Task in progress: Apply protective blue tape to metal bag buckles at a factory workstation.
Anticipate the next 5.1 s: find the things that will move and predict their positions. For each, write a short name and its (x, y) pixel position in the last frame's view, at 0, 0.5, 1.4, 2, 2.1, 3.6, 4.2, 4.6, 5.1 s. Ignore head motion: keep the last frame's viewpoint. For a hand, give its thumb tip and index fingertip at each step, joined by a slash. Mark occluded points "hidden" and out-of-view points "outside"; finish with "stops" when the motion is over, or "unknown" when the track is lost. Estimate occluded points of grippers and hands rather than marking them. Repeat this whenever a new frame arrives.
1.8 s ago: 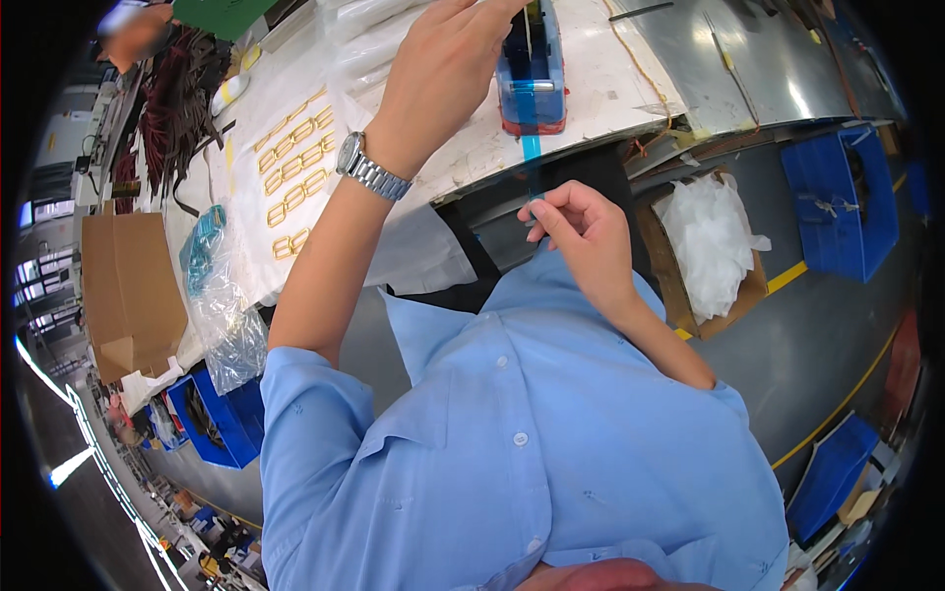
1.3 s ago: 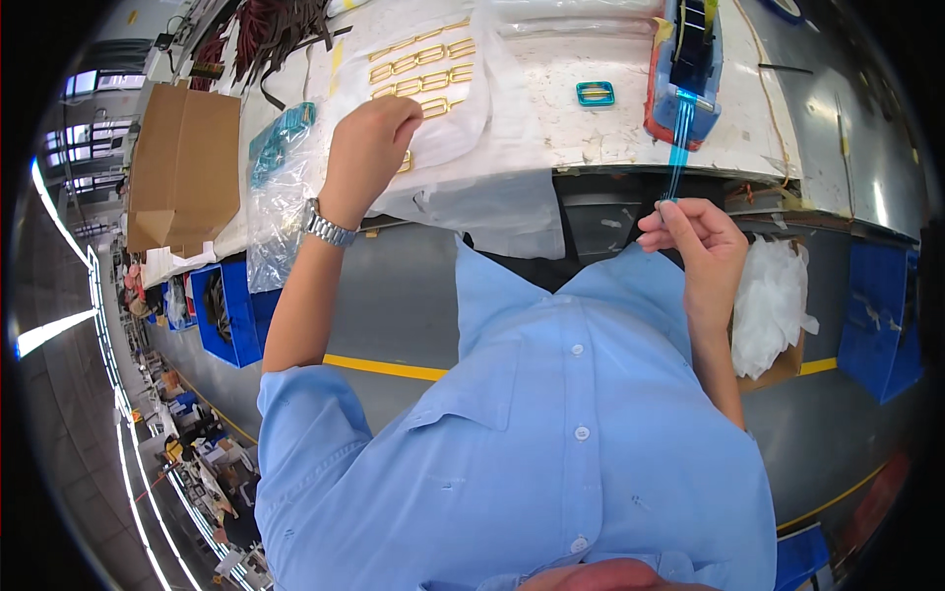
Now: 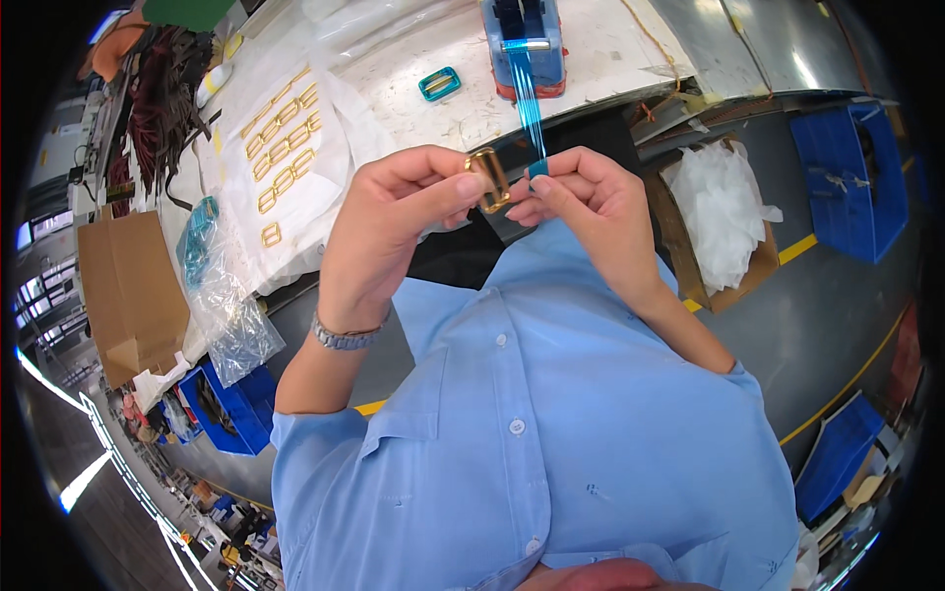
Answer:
gold metal buckle: (489, 179) (539, 163) (543, 152) (545, 154) (543, 155) (525, 126) (525, 110) (523, 95) (532, 82)
blue tape strip: (530, 115) (525, 110) (525, 100) (529, 99) (527, 100) (522, 82) (523, 75) (520, 66) (516, 64)
left hand: (468, 181)/(476, 178) (516, 160)/(518, 166) (533, 154)/(532, 159) (525, 155)/(536, 152) (528, 157)/(539, 155) (525, 128)/(528, 135) (527, 145)/(525, 134) (519, 103)/(522, 117) (516, 88)/(517, 111)
right hand: (542, 179)/(537, 179) (544, 186)/(529, 177) (534, 179)/(527, 175) (545, 178)/(533, 173) (545, 178)/(532, 174) (524, 158)/(519, 99) (528, 134)/(518, 107) (539, 109)/(516, 107) (517, 111)/(494, 102)

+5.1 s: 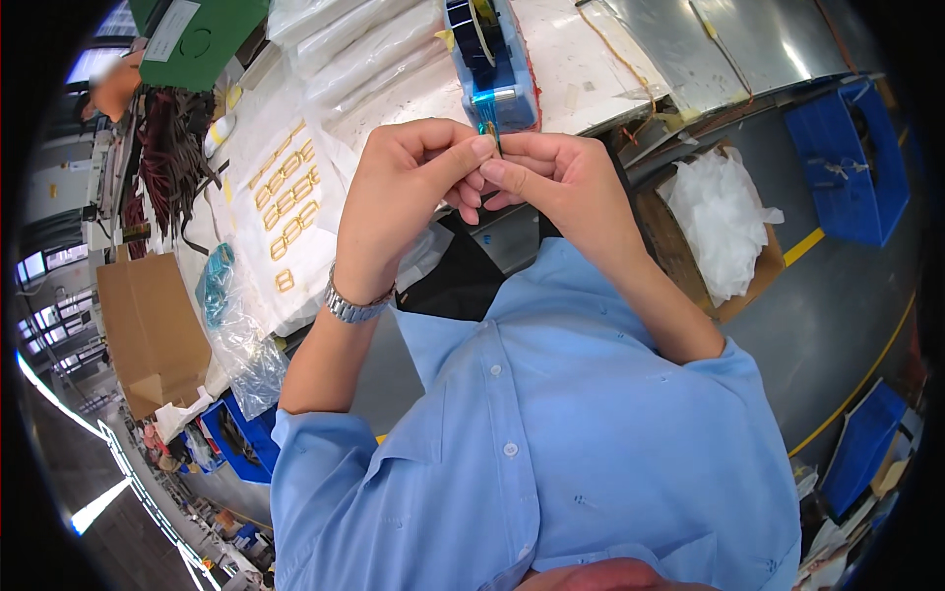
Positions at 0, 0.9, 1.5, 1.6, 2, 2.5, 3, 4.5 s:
gold metal buckle: (492, 142) (497, 152) (491, 134) (495, 132) (507, 202) (489, 224) (423, 131) hidden
blue tape strip: (486, 115) (488, 115) (488, 109) (490, 108) hidden hidden hidden (518, 154)
left hand: (488, 141)/(492, 161) (490, 138)/(484, 166) (479, 164)/(481, 128) (485, 168)/(490, 126) (507, 220)/(502, 183) (481, 241)/(479, 207) (424, 144)/(411, 122) (458, 138)/(474, 102)
right hand: (489, 163)/(471, 153) (495, 171)/(490, 140) (480, 153)/(481, 123) (482, 147)/(479, 127) (521, 198)/(506, 179) (498, 208)/(488, 201) (583, 107)/(555, 100) (535, 216)/(535, 222)

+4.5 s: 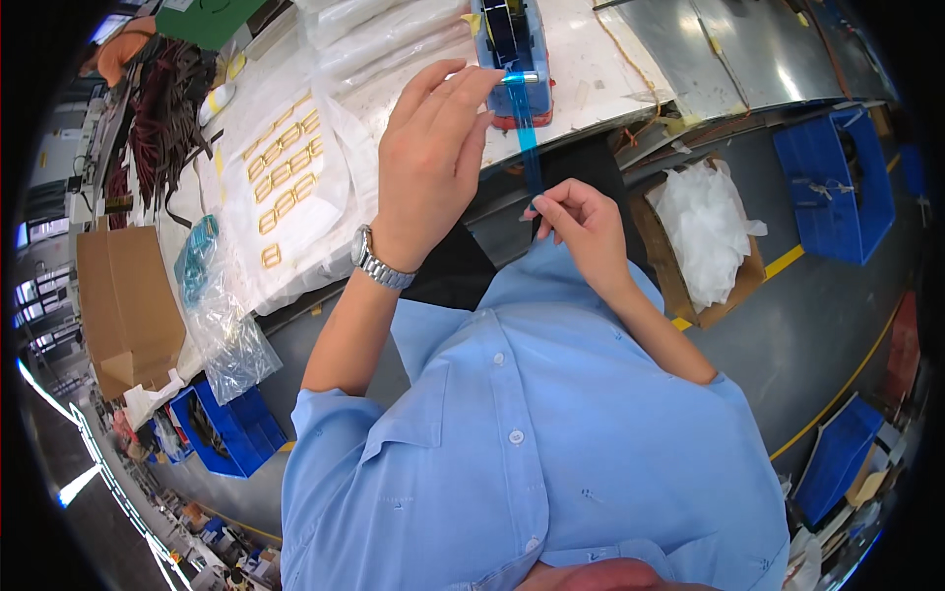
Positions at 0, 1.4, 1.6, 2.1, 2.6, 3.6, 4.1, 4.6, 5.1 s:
gold metal buckle: (270, 256) (301, 203) (456, 224) (519, 212) (525, 202) (533, 199) (529, 196) (525, 185) (525, 175)
blue tape strip: (527, 142) (528, 147) (527, 146) (522, 140) (524, 140) (524, 136) (521, 134) (522, 125) (521, 118)
left hand: (479, 114)/(501, 80) (290, 216)/(298, 209) (430, 230)/(441, 222) (502, 214)/(512, 214) (512, 202)/(522, 204) (524, 191)/(535, 190) (520, 189)/(534, 198) (516, 178)/(531, 192) (519, 166)/(529, 177)
right hand: (539, 203)/(537, 210) (539, 220)/(535, 226) (538, 222)/(536, 224) (537, 223)/(529, 223) (534, 226)/(529, 221) (533, 223)/(527, 218) (536, 227)/(534, 226) (526, 209)/(526, 149) (523, 204)/(521, 146)

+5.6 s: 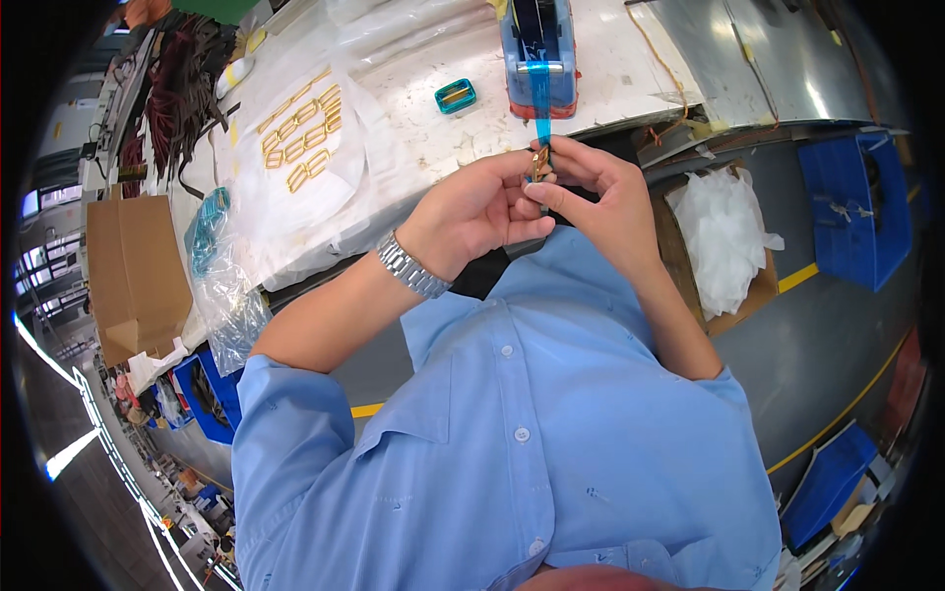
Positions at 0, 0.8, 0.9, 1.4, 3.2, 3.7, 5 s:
gold metal buckle: (540, 164) (540, 159) (548, 149) (540, 128) (546, 171) (504, 196) hidden
blue tape strip: (542, 106) (543, 104) (545, 100) (539, 92) hidden hidden (534, 80)
left hand: (535, 155)/(551, 169) (534, 152)/(544, 166) (538, 161)/(548, 178) (541, 152)/(542, 142) (540, 186)/(552, 152) (495, 212)/(501, 176) (509, 17)/outside
right hand: (535, 192)/(537, 142) (535, 182)/(536, 138) (539, 172)/(536, 139) (542, 135)/(531, 133) (558, 164)/(543, 158) (521, 184)/(501, 171) (552, 82)/(543, 92)

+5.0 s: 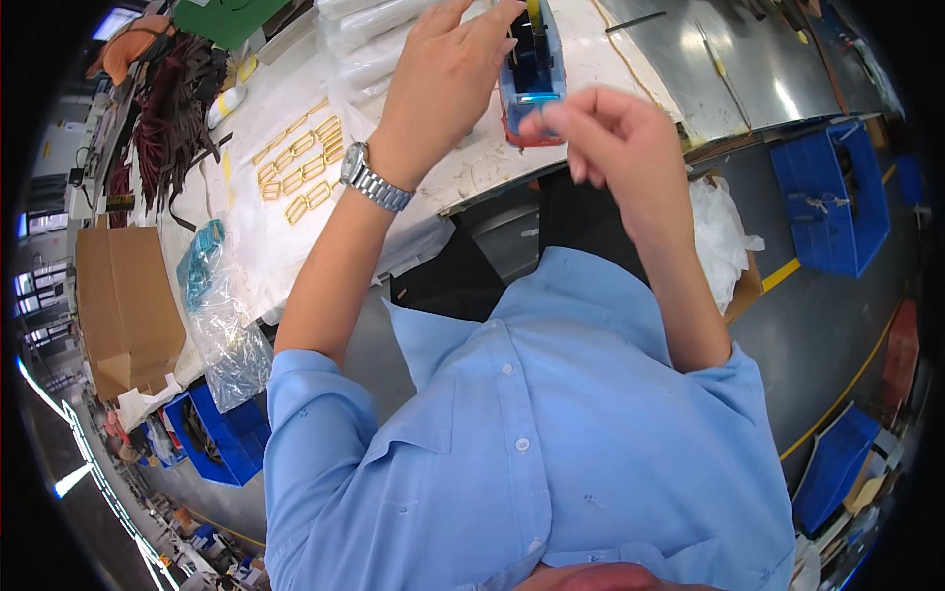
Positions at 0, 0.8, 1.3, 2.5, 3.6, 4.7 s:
gold metal buckle: (317, 195) (317, 195) (324, 190) (544, 209) (550, 202) (540, 196)
blue tape strip: (537, 111) (548, 156) (546, 155) (536, 152) (536, 146) (532, 140)
left hand: (510, 50)/(531, 2) (283, 177)/(280, 168) (316, 197)/(315, 183) (520, 204)/(524, 211) (518, 197)/(526, 196) (524, 188)/(540, 197)
right hand: (555, 113)/(544, 121) (553, 219)/(545, 226) (553, 216)/(540, 219) (552, 226)/(528, 213) (541, 223)/(526, 208) (542, 223)/(547, 216)

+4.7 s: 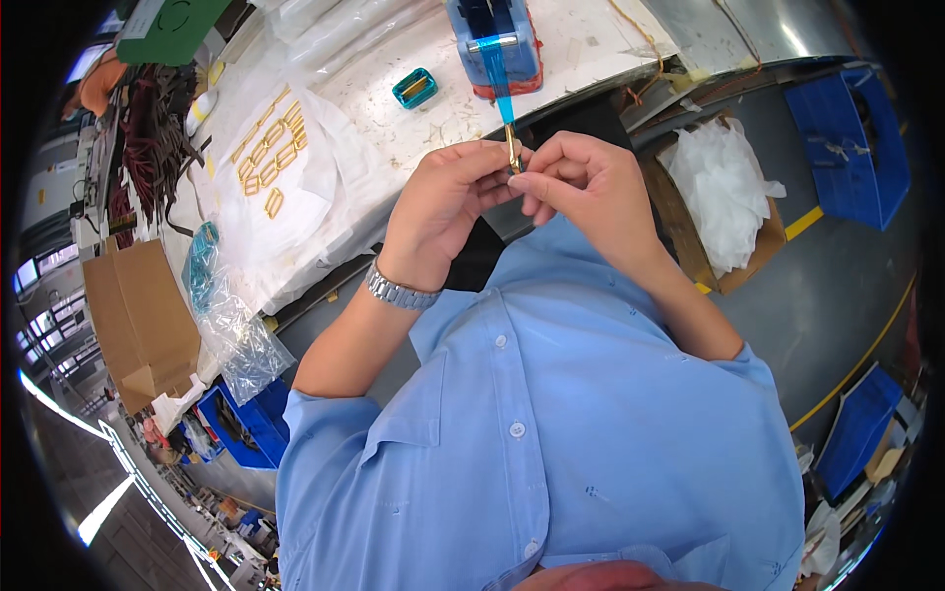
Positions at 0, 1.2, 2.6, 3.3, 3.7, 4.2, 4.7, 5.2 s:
gold metal buckle: (512, 152) (507, 131) (490, 93) (491, 110) (489, 104) (491, 86) (513, 152) (494, 180)
blue tape strip: (501, 92) (500, 78) (489, 63) (486, 68) (485, 63) (485, 59) hidden hidden
left hand: (500, 145)/(521, 153) (494, 126)/(515, 138) (493, 90)/(491, 114) (485, 96)/(482, 127) (486, 88)/(469, 119) (485, 114)/(480, 82) (505, 174)/(505, 142) (482, 196)/(482, 152)
right hand: (522, 182)/(529, 172) (507, 153)/(500, 100) (492, 119)/(474, 110) (493, 133)/(479, 135) (484, 133)/(477, 84) (485, 106)/(478, 81) (522, 161)/(507, 148) (512, 198)/(491, 158)

